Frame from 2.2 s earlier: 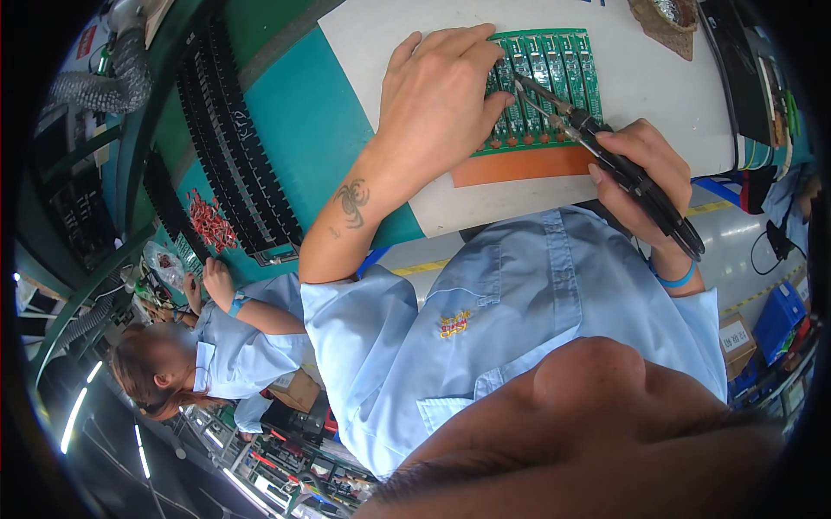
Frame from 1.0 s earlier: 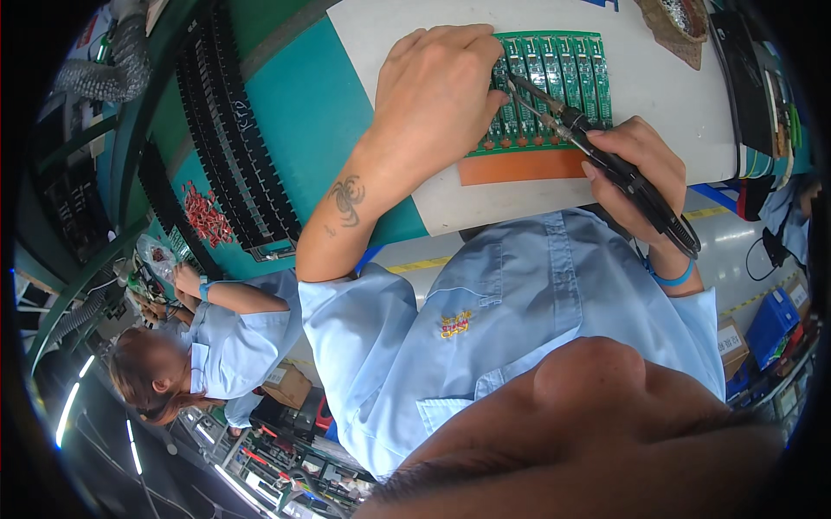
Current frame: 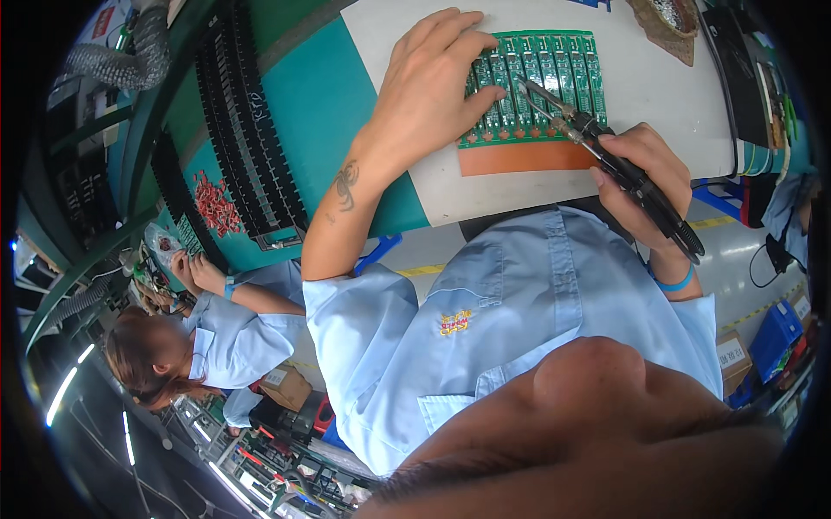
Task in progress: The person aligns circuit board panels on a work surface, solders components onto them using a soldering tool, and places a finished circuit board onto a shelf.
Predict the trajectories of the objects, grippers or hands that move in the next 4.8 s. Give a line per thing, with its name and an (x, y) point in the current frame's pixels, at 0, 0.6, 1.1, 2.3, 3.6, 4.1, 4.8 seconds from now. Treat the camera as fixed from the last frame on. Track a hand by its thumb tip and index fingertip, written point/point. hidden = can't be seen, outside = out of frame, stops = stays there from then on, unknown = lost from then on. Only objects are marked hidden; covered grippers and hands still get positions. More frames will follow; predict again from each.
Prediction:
black soldering iron: (618, 165) (601, 154) (598, 152) (594, 153) (659, 142) (712, 119) (584, 162)
left hand: (490, 85)/(488, 44) (482, 83)/(485, 54) (482, 87)/(480, 52) (472, 95)/(474, 56) (469, 93)/(468, 60) (467, 93)/(466, 58) (457, 91)/(460, 46)
right hand: (601, 178)/(599, 140) (585, 166)/(576, 128) (583, 166)/(571, 129) (580, 167)/(568, 130) (635, 157)/(647, 122) (680, 116)/(708, 88) (574, 176)/(560, 139)

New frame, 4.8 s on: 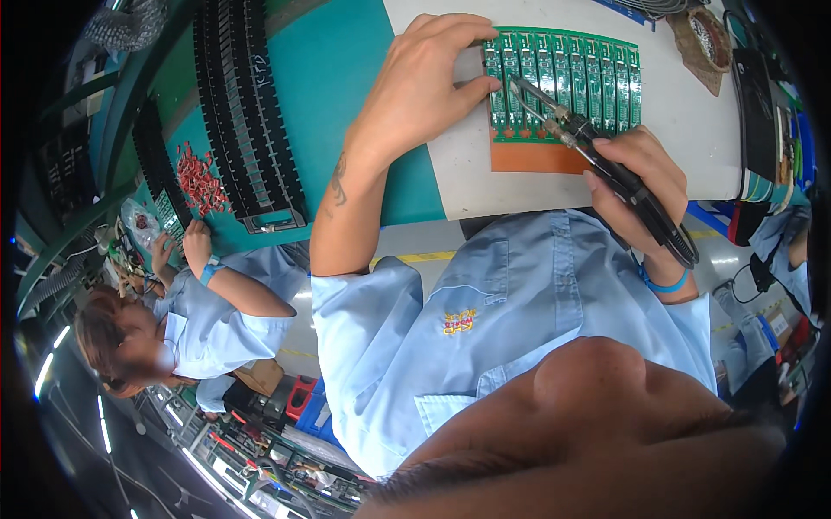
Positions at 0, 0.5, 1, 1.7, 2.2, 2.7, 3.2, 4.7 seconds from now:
green circuit board panel: (562, 86) (565, 85) (567, 85) (565, 86) (528, 56) (523, 36) (509, 28) (381, 76)
black soldering iron: (610, 170) (603, 158) (604, 157) (734, 155) (714, 130) (722, 125) (715, 114) (714, 127)
orange board fixture with black strips: (543, 157) (555, 153) (567, 150) stops
right hand: (596, 181)/(593, 144) (591, 171)/(585, 133) (589, 169)/(583, 130) (697, 139)/(724, 116) (689, 108)/(721, 94) (701, 100)/(728, 88) (697, 95)/(724, 81) (706, 103)/(727, 93)

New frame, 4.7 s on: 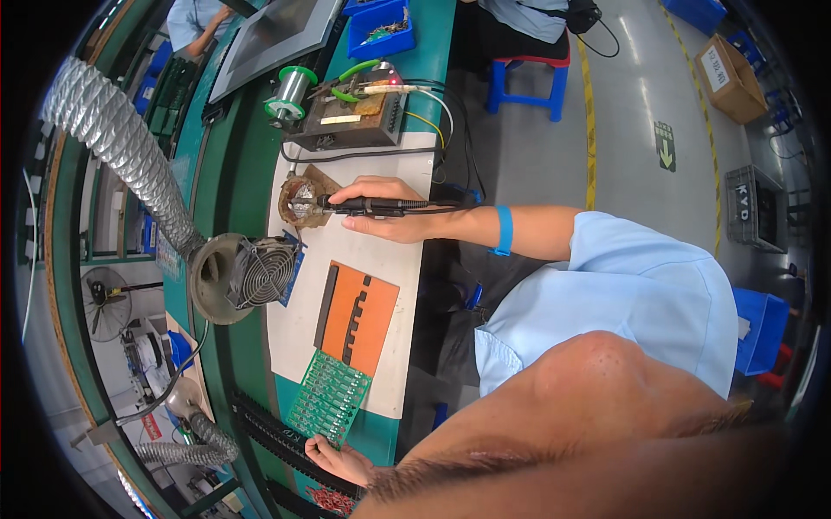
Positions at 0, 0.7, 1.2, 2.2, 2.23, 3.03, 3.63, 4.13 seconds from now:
green circuit board panel: (328, 398) (325, 368) (329, 344) (342, 355) stops
black soldering iron: (371, 206) (398, 225) (398, 279) (421, 291) (422, 291) (419, 303) (417, 303) (419, 287)
orange board fixture with black strips: (356, 315) (373, 266) (374, 249) (371, 264) stops
left hand: (305, 418)/(303, 414) (305, 412)/(299, 403) (285, 369)/(286, 362) (358, 337)/(344, 315) (358, 338)/(344, 316) (362, 339)/(354, 321) (361, 338)/(353, 320) (374, 341)/(359, 319)
right hand: (350, 220)/(334, 201) (381, 245)/(360, 226) (391, 297)/(366, 287) (432, 305)/(401, 293) (434, 306)/(402, 295) (432, 311)/(397, 310) (430, 311)/(396, 308) (430, 295)/(397, 287)

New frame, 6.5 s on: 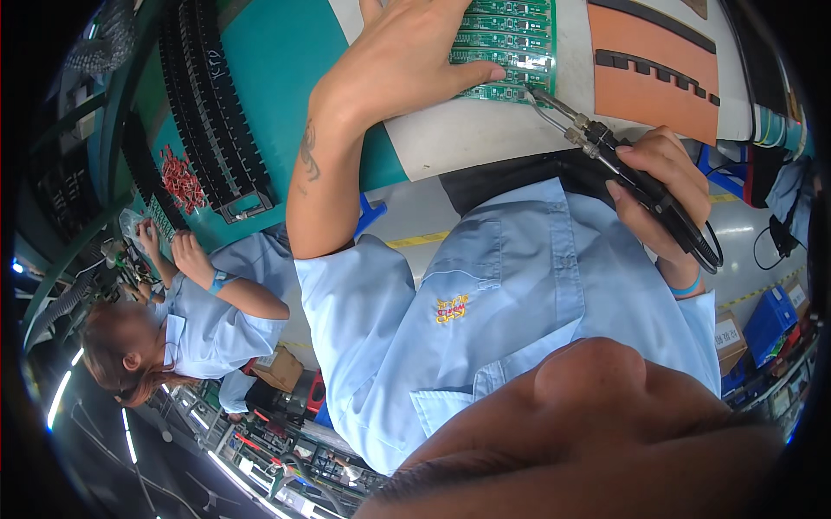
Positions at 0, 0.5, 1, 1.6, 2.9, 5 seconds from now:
black soldering iron: (630, 174) (639, 172) (635, 169) (684, 142) (645, 157) (675, 140)
right hand: (616, 190)/(614, 151) (624, 189)/(629, 149) (617, 187)/(622, 150) (661, 146)/(679, 109) (625, 172)/(625, 134) (652, 150)/(670, 112)

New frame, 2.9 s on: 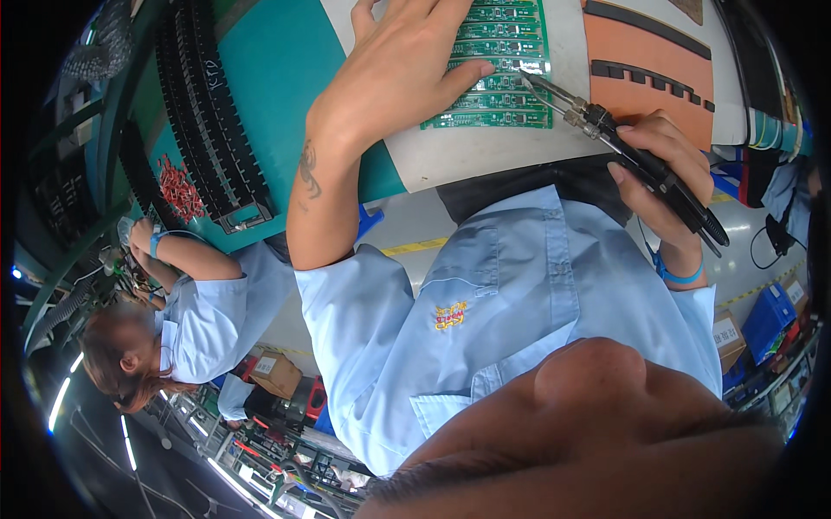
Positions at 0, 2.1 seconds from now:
black soldering iron: (636, 156) (665, 137)
right hand: (617, 172)/(615, 133) (644, 149)/(659, 109)

